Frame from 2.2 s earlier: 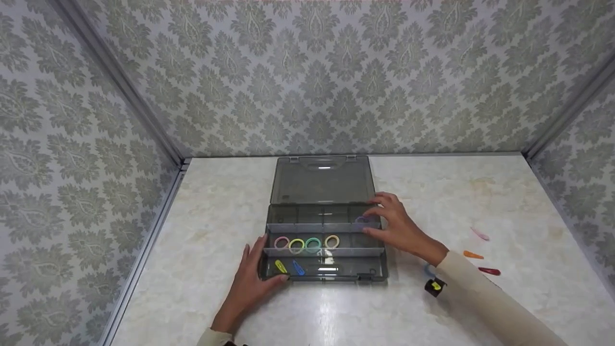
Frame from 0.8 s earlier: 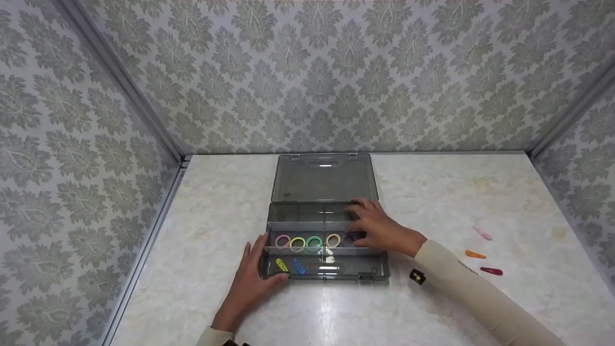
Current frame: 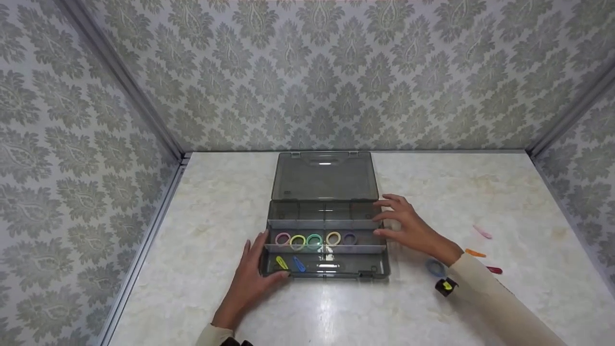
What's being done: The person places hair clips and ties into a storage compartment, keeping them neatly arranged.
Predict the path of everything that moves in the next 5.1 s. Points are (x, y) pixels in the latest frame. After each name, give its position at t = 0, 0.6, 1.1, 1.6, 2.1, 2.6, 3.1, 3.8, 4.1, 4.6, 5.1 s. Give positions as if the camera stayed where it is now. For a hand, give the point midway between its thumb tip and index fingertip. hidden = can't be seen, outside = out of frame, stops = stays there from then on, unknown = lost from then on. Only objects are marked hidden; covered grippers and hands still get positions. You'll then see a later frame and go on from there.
blue hair tie: (436, 268) (436, 268) (436, 268) (437, 267) (436, 267) (433, 259) (427, 238) (403, 227) (393, 227) (377, 230) (368, 235)
right hand: (369, 227) (398, 240) (410, 256) (420, 265) (428, 265) (426, 258) (421, 239) (396, 228) (387, 228) (372, 230) (361, 234)

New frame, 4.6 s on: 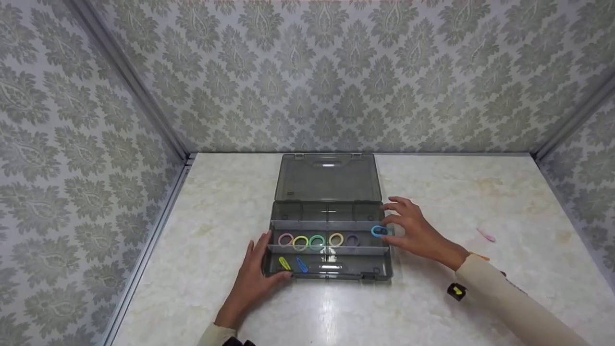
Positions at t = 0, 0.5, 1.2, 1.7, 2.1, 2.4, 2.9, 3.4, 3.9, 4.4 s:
right hand: (375, 231) (364, 236) (371, 233) (399, 224) (425, 225) (444, 229) (467, 233) (481, 233) (487, 237) (485, 236)

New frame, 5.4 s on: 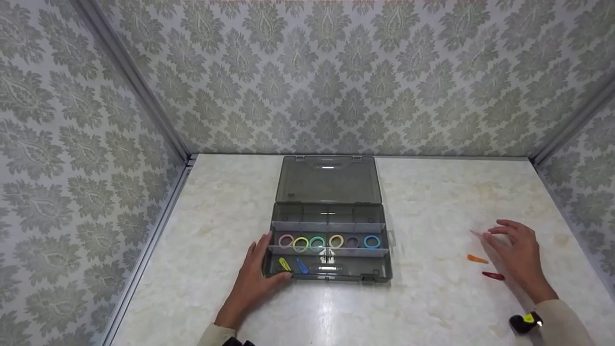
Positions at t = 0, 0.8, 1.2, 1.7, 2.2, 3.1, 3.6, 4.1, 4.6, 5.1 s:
pink hair clip: (478, 234) (448, 225) (427, 224) (402, 227) (377, 235) (340, 257) (327, 261) (323, 262) stops
right hand: (479, 231) (444, 223) (423, 224) (401, 225) (377, 235) (340, 256) (324, 259) (320, 259) (333, 259) (368, 243)

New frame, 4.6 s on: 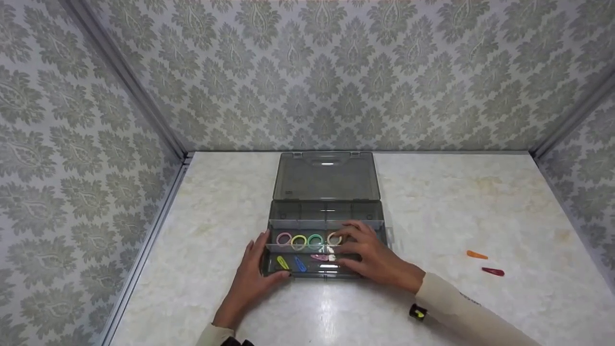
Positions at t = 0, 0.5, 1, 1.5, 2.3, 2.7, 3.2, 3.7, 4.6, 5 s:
right hand: (331, 256) (367, 240) (395, 232) (422, 236) (451, 244) (464, 246) (474, 252) (477, 255) (479, 254) (471, 251)

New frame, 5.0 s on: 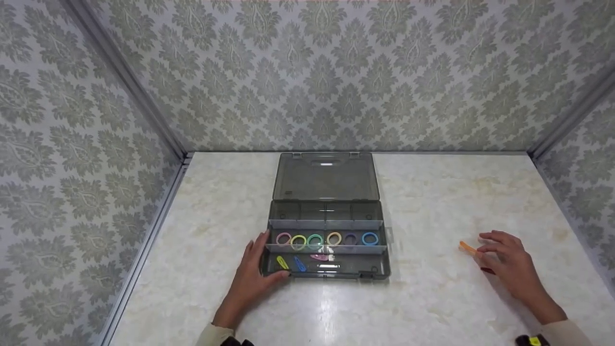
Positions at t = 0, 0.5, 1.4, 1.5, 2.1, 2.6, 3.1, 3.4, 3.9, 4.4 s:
orange hair clip: (468, 248) (438, 243) (397, 250) (393, 250) (374, 256) (361, 257) (353, 258) stops
right hand: (470, 251) (440, 248) (399, 252) (395, 253) (376, 257) (364, 258) (355, 258) (354, 257) (355, 258) (384, 248)

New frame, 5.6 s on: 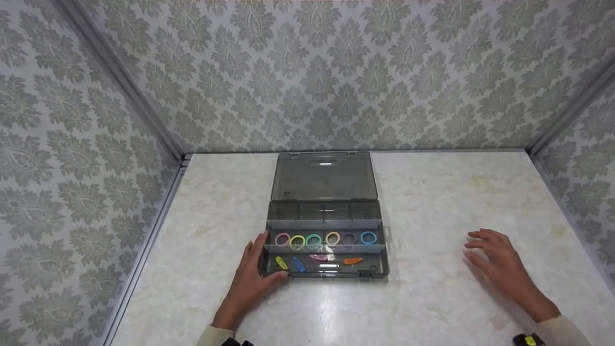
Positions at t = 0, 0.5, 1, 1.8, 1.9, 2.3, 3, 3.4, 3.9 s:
red hair clip: (489, 267) (489, 267) (489, 267) (489, 267) (488, 264) (477, 253) (435, 240) (419, 242) (399, 248)
right hand: (458, 248) (474, 257) (487, 263) (490, 266) (489, 265) (477, 256) (435, 244) (419, 245) (400, 249)

